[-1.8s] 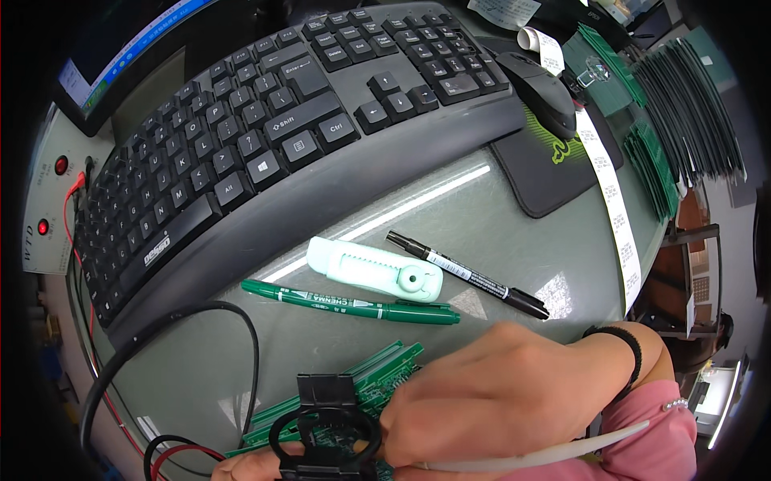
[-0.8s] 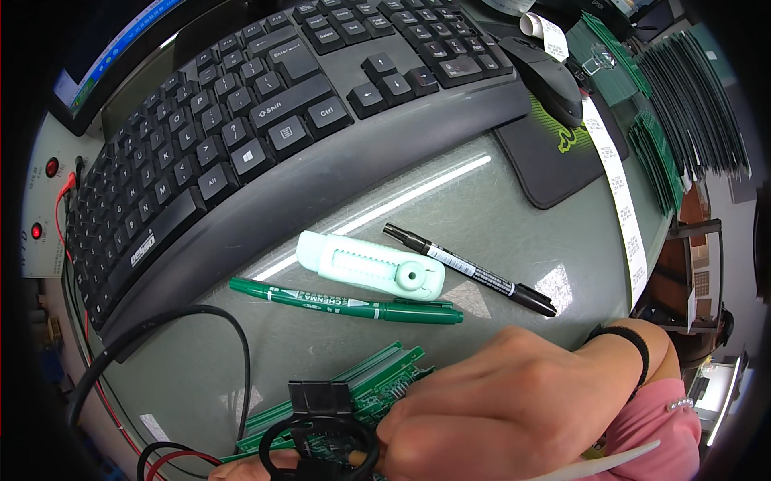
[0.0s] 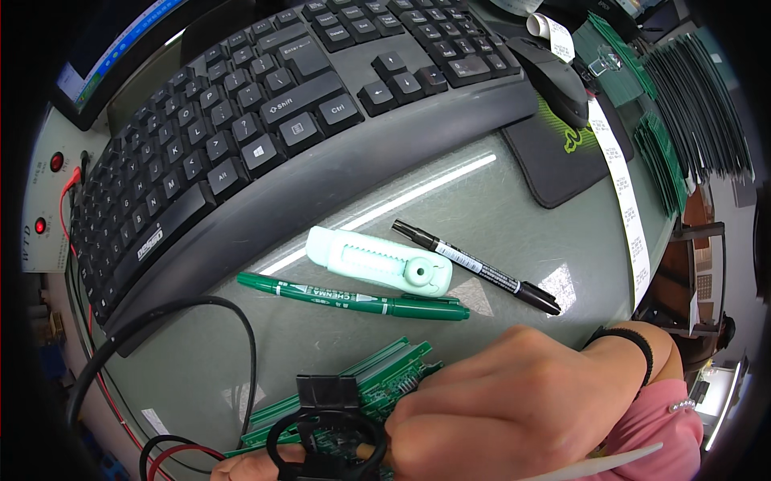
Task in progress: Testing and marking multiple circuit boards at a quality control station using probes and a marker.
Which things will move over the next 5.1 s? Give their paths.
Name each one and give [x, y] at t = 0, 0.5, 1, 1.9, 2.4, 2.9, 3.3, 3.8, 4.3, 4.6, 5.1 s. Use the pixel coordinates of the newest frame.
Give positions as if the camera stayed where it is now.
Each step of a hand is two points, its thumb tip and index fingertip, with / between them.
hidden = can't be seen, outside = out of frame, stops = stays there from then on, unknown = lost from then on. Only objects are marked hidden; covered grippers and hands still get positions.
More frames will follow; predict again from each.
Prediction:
white craft knife with yellow grip: [572, 470] [543, 474] [530, 468] [516, 388] [497, 349] [487, 335] [518, 428] [543, 468] [560, 469] [563, 470] [547, 467]
right hand: [414, 463]/[396, 448] outside/[426, 478] outside/[422, 476] [409, 455]/[422, 427] [399, 436]/[380, 415] [387, 434]/[401, 407] [419, 472]/[417, 439] [397, 470]/[402, 442] [412, 459]/[412, 448] [403, 456]/[405, 443] [397, 456]/[375, 434]

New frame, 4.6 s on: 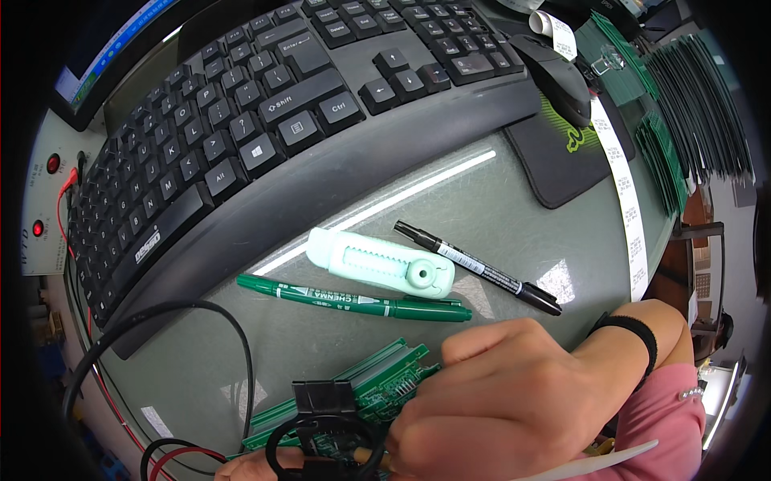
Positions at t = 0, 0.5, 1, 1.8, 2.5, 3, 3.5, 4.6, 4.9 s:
white craft knife with yellow grip: [564, 469] [548, 465] outside [520, 393] outside [546, 393] [495, 404] [490, 408] [488, 409]
black folding magnifier: [324, 438] [324, 438] outside [541, 201] stops
red test probe: hidden hidden outside outside outside [203, 469] [223, 467] stops
gray test probe: hidden hidden outside outside outside [503, 391] [510, 408] [506, 415] [505, 417]
left hand: outside outside outside outside outside [259, 467]/[223, 421] [287, 459]/[242, 412] [282, 455]/[231, 414] [285, 461]/[237, 418]
right hand: [407, 455]/[409, 442] [400, 455]/[379, 435] outside [473, 429]/[462, 421] outside [410, 456]/[434, 408] [395, 454]/[436, 419] unknown

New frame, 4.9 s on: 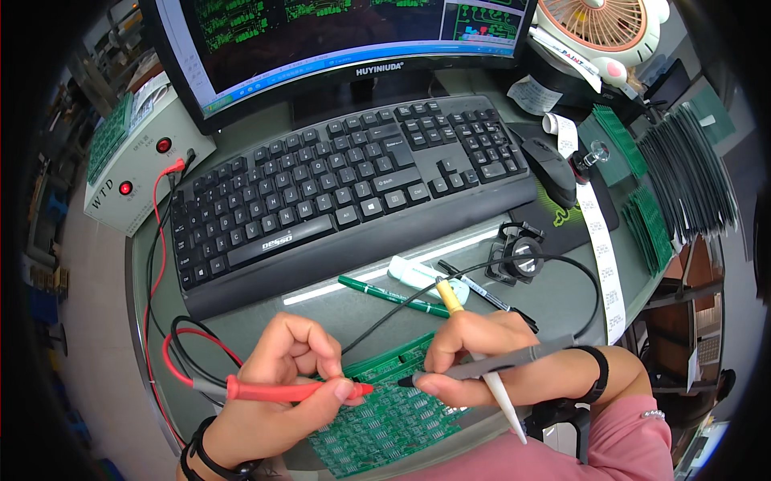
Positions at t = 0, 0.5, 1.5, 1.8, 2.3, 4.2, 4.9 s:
white craft knife with yellow grip: [482, 358] [488, 330] [576, 288] [561, 283] [541, 344] [480, 369] [479, 369]
red test probe: [298, 391] [236, 407] [248, 376] [239, 386] [224, 367] [262, 367] [262, 367]
gray test probe: [492, 364] [155, 348] [261, 320] [239, 327] [215, 318] [267, 318] [267, 318]
green marker: [395, 298] [397, 298] [417, 341] [410, 329] [516, 344] [492, 367] [490, 367]
small green marker cap: [351, 283] [351, 283] [318, 390] [319, 375] [298, 359] [334, 363] [333, 363]
left hand: [349, 389]/[328, 352] [216, 361]/[238, 377] [300, 362]/[318, 391] [300, 372]/[314, 402] [267, 345]/[282, 411] [309, 342]/[307, 404] [309, 342]/[308, 403]
right hand: [421, 392]/[446, 365] [455, 343]/[464, 324] [502, 316]/[501, 282] [484, 300]/[491, 245] [480, 380]/[485, 351] [415, 387]/[439, 372] [415, 389]/[438, 373]

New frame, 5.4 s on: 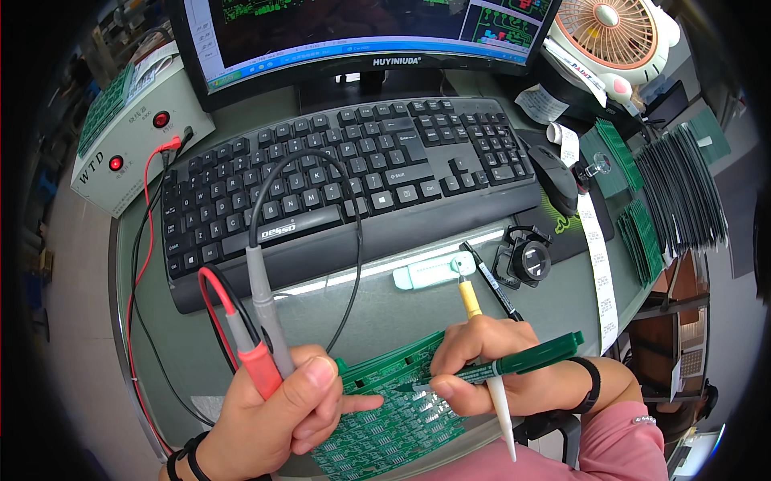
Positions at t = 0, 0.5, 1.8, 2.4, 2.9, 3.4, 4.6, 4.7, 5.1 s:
white craft knife with yellow grip: [492, 370] hidden [538, 343] [583, 354] [515, 386] [456, 386] [505, 353] [497, 352] [491, 357]
red test probe: [263, 370] [262, 371] [284, 413] [278, 439] [300, 445] [319, 419] [287, 376] [286, 377] [298, 386]
gray test probe: [267, 315] [268, 316] [290, 359] [284, 389] [303, 398] [346, 365] [501, 332] [497, 336] [496, 339]
green marker: [500, 367] hidden [460, 297] [494, 274] [442, 291] [397, 297] stops
small green marker cap: [339, 366] [339, 366] [348, 368] [343, 362] [360, 366] [367, 285] stops
left hand: [317, 346]/[309, 410] [319, 347]/[308, 408] [342, 399]/[362, 436] [339, 423]/[359, 455] [371, 428]/[376, 444] [375, 415]/[378, 432] [341, 373]/[324, 348] [343, 375]/[323, 347] [359, 385]/[328, 359]

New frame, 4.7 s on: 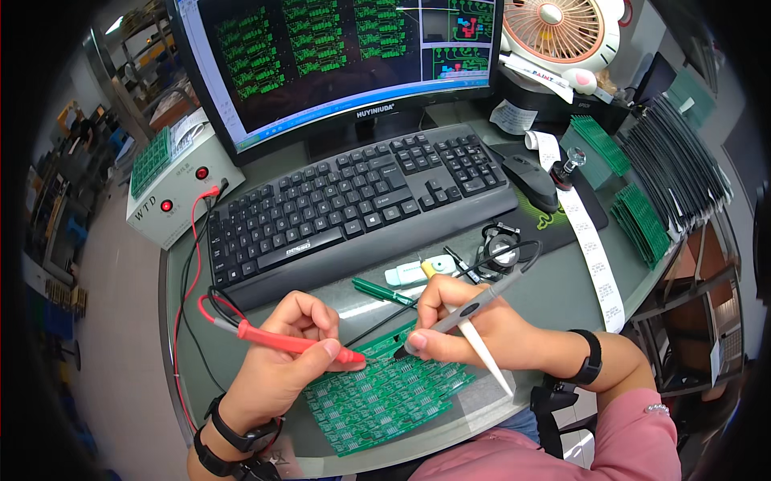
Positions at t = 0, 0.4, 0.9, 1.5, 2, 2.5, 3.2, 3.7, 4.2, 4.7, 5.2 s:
white craft knife with yellow grip: [466, 326] [463, 331] [462, 332] [440, 338] [420, 343] [480, 213] [444, 345] [513, 417] [659, 214] [646, 235] [624, 245]
red test probe: [299, 345] [306, 351] [307, 351] [307, 349] [326, 378] [264, 312] [262, 349] [334, 397] [195, 316] [243, 335] [243, 335]
gray test probe: [464, 313] [465, 316] [464, 318] [420, 322] [379, 323] [212, 277] [237, 295] [314, 328] hidden hidden hidden
green circuit board: [383, 394] [383, 394] [383, 394] [383, 394] [383, 394] [383, 394] [383, 386] [501, 458] [653, 209] [667, 221] [667, 221]
left hand: [341, 345]/[328, 324] [352, 351]/[330, 332] [352, 352]/[330, 333] [351, 349]/[328, 332] [362, 386]/[360, 322] [267, 295]/[269, 301] [257, 309]/[310, 337] [349, 355]/[377, 386] [214, 319]/[220, 324] [474, 272]/[477, 258] [589, 318]/[588, 274]

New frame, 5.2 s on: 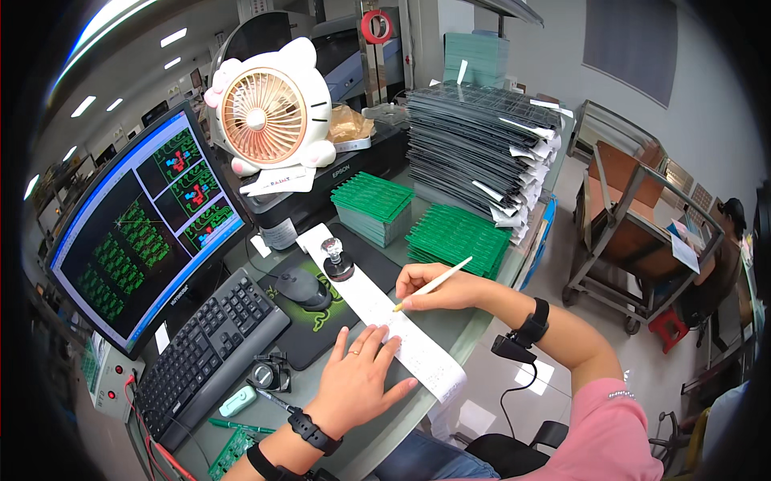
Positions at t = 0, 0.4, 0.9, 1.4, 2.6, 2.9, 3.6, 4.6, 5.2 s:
white craft knife with yellow grip: [431, 285] [422, 293] [356, 241] [350, 201] [462, 440] [233, 477] [256, 298] stops
red test probe: [172, 462] [172, 462] [172, 462] [172, 462] [172, 462] [176, 468] [193, 470] stops
long white paper strip: [393, 325] [390, 325] [386, 320] [369, 306] [344, 342] stops
round stamp with clear knob: [336, 260] [336, 260] [334, 261] [334, 221] [322, 268] stops
left hand: [413, 381]/[395, 340] [415, 385]/[394, 342] [447, 403]/[435, 358] [427, 381]/[415, 338] [253, 459]/[250, 439] [138, 437]/[153, 441] [149, 439]/[159, 443] stops
right hand: [405, 304]/[403, 300] [402, 311]/[401, 305] [338, 257]/[333, 235] [330, 219]/[324, 201] [404, 451]/[375, 411] [190, 479]/[176, 451] [238, 295]/[247, 292] [251, 288]/[254, 280] [239, 294]/[248, 290]

